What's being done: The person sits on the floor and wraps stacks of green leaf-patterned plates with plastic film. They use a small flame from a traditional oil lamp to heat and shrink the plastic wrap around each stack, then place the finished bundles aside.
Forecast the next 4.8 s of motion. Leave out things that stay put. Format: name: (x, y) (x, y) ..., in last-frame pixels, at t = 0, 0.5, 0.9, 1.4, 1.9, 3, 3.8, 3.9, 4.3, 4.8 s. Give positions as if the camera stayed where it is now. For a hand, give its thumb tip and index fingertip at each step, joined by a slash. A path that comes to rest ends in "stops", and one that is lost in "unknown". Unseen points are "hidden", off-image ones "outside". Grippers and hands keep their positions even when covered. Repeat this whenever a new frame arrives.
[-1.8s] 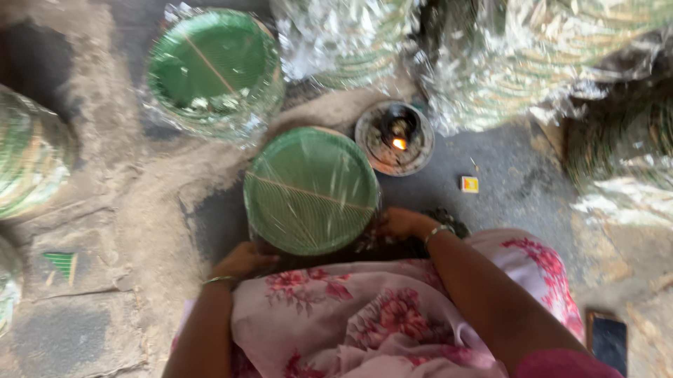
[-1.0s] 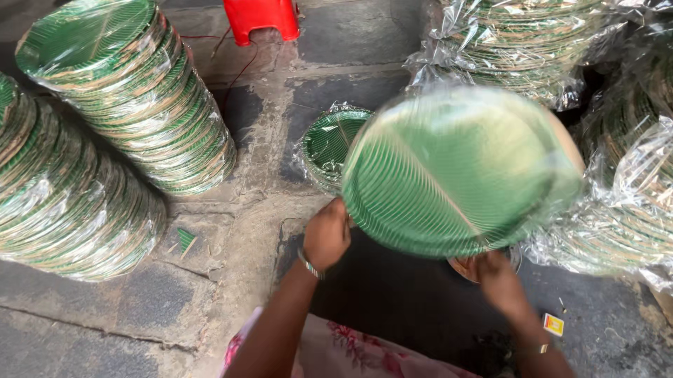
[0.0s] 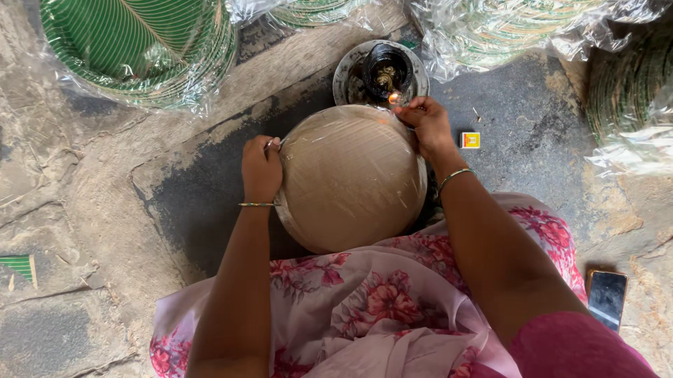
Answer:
plastic-wrapped stack of green plates: (351, 178) (322, 210) (341, 205) (345, 176) (303, 183) (82, 235) stops
plastic-wrapped stack of green plates: (135, 37) (135, 37) (135, 37) (135, 37) (135, 37) (135, 37) (115, 62) (114, 51) (254, 144) (298, 178)
left hand: (276, 135)/(273, 140) (273, 158)/(275, 154) (279, 135)/(275, 141) (299, 177)/(271, 169) (284, 225)/(236, 188) (224, 90)/(144, 81) (61, 64)/(54, 57) (41, 49)/(21, 20) (112, 93)/(100, 21) (155, 188)/(167, 179)
right hand: (394, 106)/(405, 100) (348, 164)/(339, 157) (350, 147)/(348, 144) (387, 104)/(385, 107) (375, 146)/(352, 124) (308, 185)/(302, 179) (327, 191)/(321, 186) (325, 194)/(320, 188) (356, 158)/(368, 112) (418, 123)/(422, 126)

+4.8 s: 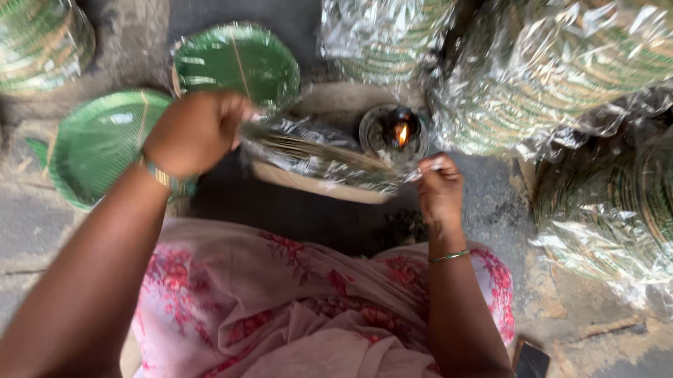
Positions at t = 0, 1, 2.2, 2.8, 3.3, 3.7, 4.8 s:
plastic-wrapped stack of green plates: (326, 163) (312, 167) (349, 53) (341, 192) (342, 200) (325, 189) (351, 199)
left hand: (233, 122)/(241, 123) (278, 193)/(280, 203) (256, 112)/(256, 104) (318, 129)/(316, 127) (321, 136)/(317, 136) (299, 132)/(305, 125) (296, 196)/(288, 194)
right hand: (417, 166)/(420, 169) (357, 199)/(357, 214) (388, 156)/(382, 155) (394, 159)/(390, 159) (394, 166)/(404, 164) (365, 192)/(361, 173) (402, 159)/(396, 160)

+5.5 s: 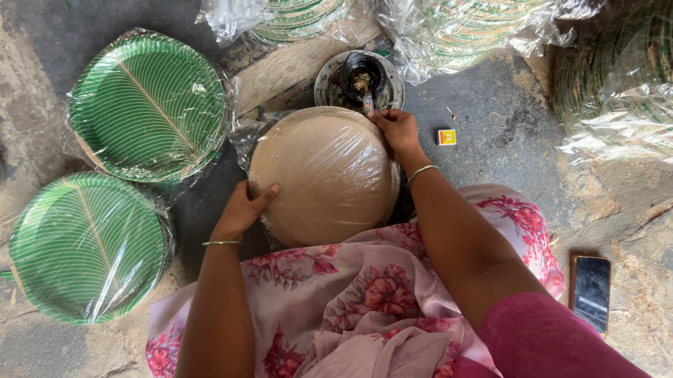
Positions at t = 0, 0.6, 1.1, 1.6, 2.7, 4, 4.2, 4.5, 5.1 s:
plastic-wrapped stack of green plates: (324, 175) (263, 183) (283, 174) (281, 161) (269, 178) (307, 199) (317, 208) (327, 215) (336, 183)
left hand: (276, 186)/(254, 182) (288, 252)/(261, 211) (257, 239)/(249, 222) (252, 230)/(250, 233) (161, 161)/(157, 153) (225, 154)/(228, 156) (268, 173)/(271, 165) (308, 147)/(302, 150) (284, 197)/(271, 188)
right hand: (368, 112)/(367, 113) (340, 147)/(336, 125) (336, 191)/(338, 165) (348, 202)/(356, 208) (350, 125)/(343, 126) (343, 158)/(335, 147) (334, 164)/(325, 155) (326, 168)/(324, 163) (371, 110)/(371, 115)

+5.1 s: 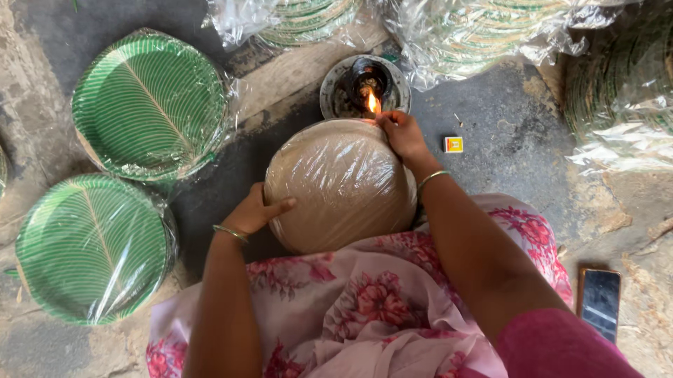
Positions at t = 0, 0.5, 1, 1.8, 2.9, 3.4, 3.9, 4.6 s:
plastic-wrapped stack of green plates: (341, 186) (311, 187) (172, 207) (32, 273) (50, 269) stops
plastic-wrapped stack of green plates: (150, 105) (150, 105) (150, 105) (150, 105) (220, 143) (235, 202) (252, 255) (246, 257)
left hand: (288, 200)/(276, 190) (263, 181)/(243, 174) (226, 262)/(218, 259) (182, 229)/(127, 219) (19, 165)/(26, 143) (151, 234)/(133, 219) (212, 240)/(197, 237) (192, 249)/(218, 217)
right hand: (378, 114)/(378, 118) (366, 131)/(367, 130) (297, 166)/(287, 138) (261, 206)/(256, 201) (344, 91)/(341, 93) (326, 194)/(325, 180) (250, 247)/(235, 217) (247, 240)/(233, 238)

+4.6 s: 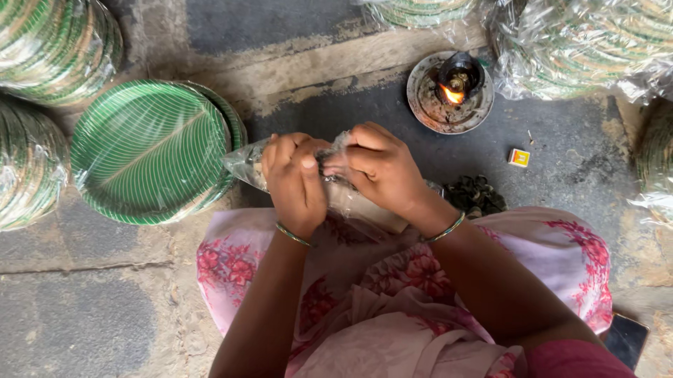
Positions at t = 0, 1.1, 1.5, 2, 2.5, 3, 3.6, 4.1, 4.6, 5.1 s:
plastic-wrapped stack of green plates: (331, 187) (328, 179) (323, 174) (305, 173) (299, 171) (324, 174) (299, 175) (317, 205) (332, 107) (346, 128)
crumpled green plate scrap: hidden (365, 193) (434, 179) (471, 176) (500, 174) stops
left hand: (309, 155)/(324, 142) (311, 164)/(295, 125) (310, 141)/(290, 119) (288, 135)/(262, 116) (273, 131)/(250, 115) (329, 137)/(288, 112) (258, 129)/(246, 123) (204, 173)/(206, 183) (214, 126)/(211, 140) (306, 152)/(264, 155)
right hand: (338, 171)/(331, 164) (366, 194)/(374, 188) (438, 186)/(440, 182) (463, 175)/(468, 166) (366, 203)/(365, 197) (373, 207)/(370, 206) (461, 194)/(471, 156) (444, 199)/(438, 195) (479, 106)/(477, 106) (386, 150)/(399, 153)

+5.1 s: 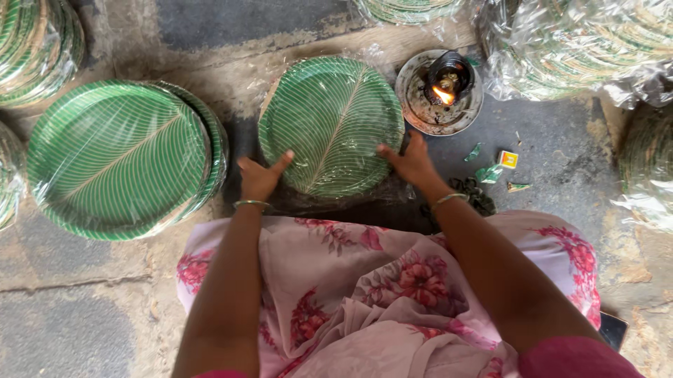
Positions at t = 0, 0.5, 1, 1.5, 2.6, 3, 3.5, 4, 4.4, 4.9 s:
plastic-wrapped stack of green plates: (331, 127) (333, 125) (403, 246) (353, 123) (380, 173) (370, 176) (374, 194) (385, 172) (379, 170) (371, 167)
left hand: (290, 153)/(246, 156) (292, 173)/(294, 184) (234, 178)/(220, 183) (276, 93)/(274, 85) (335, 101)/(334, 102) (326, 110)/(331, 107) (298, 116)/(303, 128) (342, 180)/(322, 157) (337, 163)/(313, 150) (324, 146)/(304, 147)
right hand: (373, 151)/(387, 153) (398, 157)/(395, 169) (546, 139)/(541, 109) (431, 125)/(426, 124) (432, 122)/(446, 118) (397, 142)/(388, 134) (364, 145)/(362, 138) (440, 114)/(436, 112) (437, 112)/(434, 111) (434, 118)/(430, 119)

